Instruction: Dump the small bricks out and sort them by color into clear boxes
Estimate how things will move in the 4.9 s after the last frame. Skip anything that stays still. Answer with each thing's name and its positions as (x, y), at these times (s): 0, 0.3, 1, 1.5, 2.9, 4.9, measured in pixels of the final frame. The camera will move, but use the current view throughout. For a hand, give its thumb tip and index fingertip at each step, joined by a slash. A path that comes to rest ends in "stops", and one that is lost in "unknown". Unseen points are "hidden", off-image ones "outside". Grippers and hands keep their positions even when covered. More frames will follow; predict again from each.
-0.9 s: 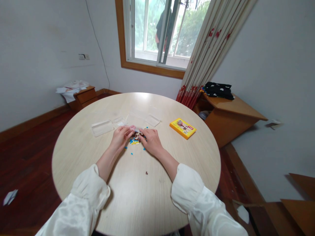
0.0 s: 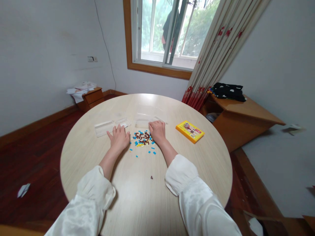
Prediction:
yellow hinged plastic box: (190, 131) (190, 131) (190, 131) (187, 129) (155, 129) (156, 124)
left hand: (128, 132)/(125, 127) (127, 133)/(123, 127) (128, 131)/(128, 126) (157, 176)/(164, 149) (153, 137)/(152, 136) (139, 133)/(140, 128)
right hand: (149, 125)/(148, 125) (148, 125)/(146, 125) (159, 124)/(155, 121) (184, 134)/(193, 127) (151, 139)/(159, 124) (165, 133)/(162, 130)

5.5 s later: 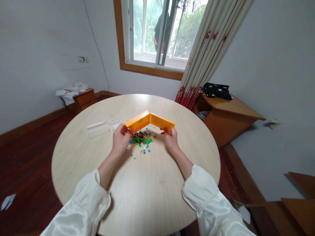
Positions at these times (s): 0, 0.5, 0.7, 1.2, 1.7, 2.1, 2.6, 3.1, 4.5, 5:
yellow hinged plastic box: (150, 120) (150, 117) (147, 115) (142, 112) (141, 111) (142, 114) (154, 107) (187, 118) (182, 121) (182, 122)
left hand: (134, 129)/(131, 128) (136, 130)/(132, 128) (135, 130)/(131, 129) (133, 130)/(131, 126) (131, 129)/(131, 123) (138, 131)/(136, 127) (140, 132)/(138, 129) (137, 131)/(134, 130) (134, 130)/(127, 132) (130, 132)/(123, 134)
right hand: (164, 126)/(163, 125) (166, 123)/(164, 125) (165, 124)/(162, 125) (162, 125)/(159, 126) (162, 126)/(158, 127) (150, 137)/(151, 125) (159, 130)/(156, 130) (183, 127)/(183, 129) (182, 128)/(183, 127) (163, 131)/(164, 125)

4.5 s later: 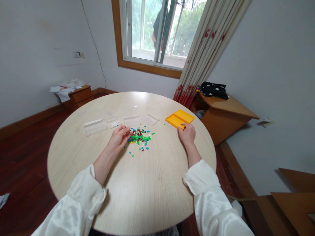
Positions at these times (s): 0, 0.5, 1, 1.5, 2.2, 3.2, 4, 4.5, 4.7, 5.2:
pile of small colorful bricks: (139, 137) (139, 137) (139, 137) (136, 137) (135, 138) (137, 141) (139, 141) (139, 141) (139, 141) (135, 143)
left hand: (132, 128)/(125, 129) (128, 129)/(121, 132) (127, 128)/(119, 131) (116, 126)/(111, 131) (131, 129)/(133, 129) (134, 128)/(135, 128) (135, 127)/(137, 127) (139, 129)/(141, 128) (140, 130)/(142, 130) (130, 124)/(132, 126)
right hand: (180, 127)/(181, 125) (161, 129)/(162, 123) (155, 132)/(154, 127) (143, 136)/(142, 129) (138, 135)/(137, 129) (139, 131)/(134, 130) (141, 129)/(136, 128) (139, 132)/(137, 128) (141, 131)/(136, 130) (137, 135)/(133, 131)

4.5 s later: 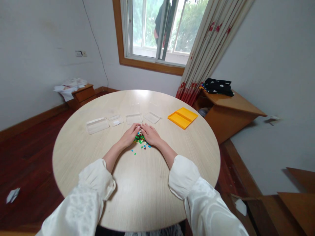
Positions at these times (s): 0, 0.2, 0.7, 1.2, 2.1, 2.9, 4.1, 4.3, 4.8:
left hand: (140, 126)/(142, 126) (141, 127)/(143, 127) (131, 121)/(134, 124) (135, 125)/(138, 126) (140, 127)/(143, 130) (140, 125)/(142, 131) (126, 119)/(130, 123) stops
right hand: (141, 130)/(138, 126) (143, 129)/(138, 128) (139, 133)/(135, 129) (143, 131)/(140, 128) (137, 139)/(136, 135) (146, 129)/(143, 132) (127, 144)/(131, 135) (130, 140)/(134, 136) (135, 135)/(138, 135)

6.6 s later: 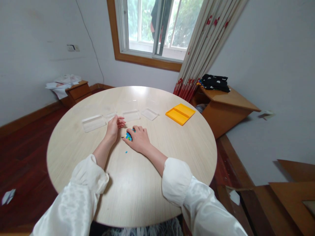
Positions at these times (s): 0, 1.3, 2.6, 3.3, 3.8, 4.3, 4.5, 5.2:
pile of small colorful bricks: (130, 136) (141, 136) (137, 138) (133, 137) (131, 132) (134, 134) (136, 135) (138, 136)
left hand: (117, 113)/(123, 119) (124, 116)/(128, 121) (132, 120)/(136, 123) (121, 114)/(129, 120) (130, 119)/(134, 124) (131, 119)/(135, 124) (132, 119)/(137, 124) (138, 122)/(140, 122)
right hand: (123, 138)/(127, 133) (151, 123)/(148, 122) (135, 125)/(132, 131) (125, 141)/(130, 128) (131, 131)/(134, 128) (135, 127)/(133, 129) (139, 126)/(134, 125) (138, 123)/(135, 121)

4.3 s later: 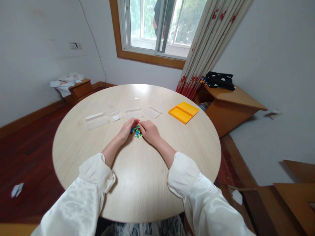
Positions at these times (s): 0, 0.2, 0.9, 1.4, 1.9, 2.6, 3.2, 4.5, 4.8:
pile of small colorful bricks: (137, 132) (140, 132) (142, 133) (138, 135) (138, 137) (143, 136) (150, 135) (145, 138) (145, 138)
left hand: (135, 116)/(139, 122) (136, 117)/(140, 122) (142, 120)/(144, 119) (133, 116)/(136, 118) (143, 123)/(143, 126) (140, 119)/(142, 122) (151, 138)/(154, 133) (139, 162)/(134, 136) (127, 180)/(133, 153)
right hand: (139, 125)/(137, 126) (142, 124)/(138, 123) (142, 120)/(139, 119) (130, 140)/(132, 128) (135, 137)/(135, 128) (144, 123)/(143, 129) (158, 117)/(155, 118) (158, 158)/(162, 137) (160, 169)/(158, 145)

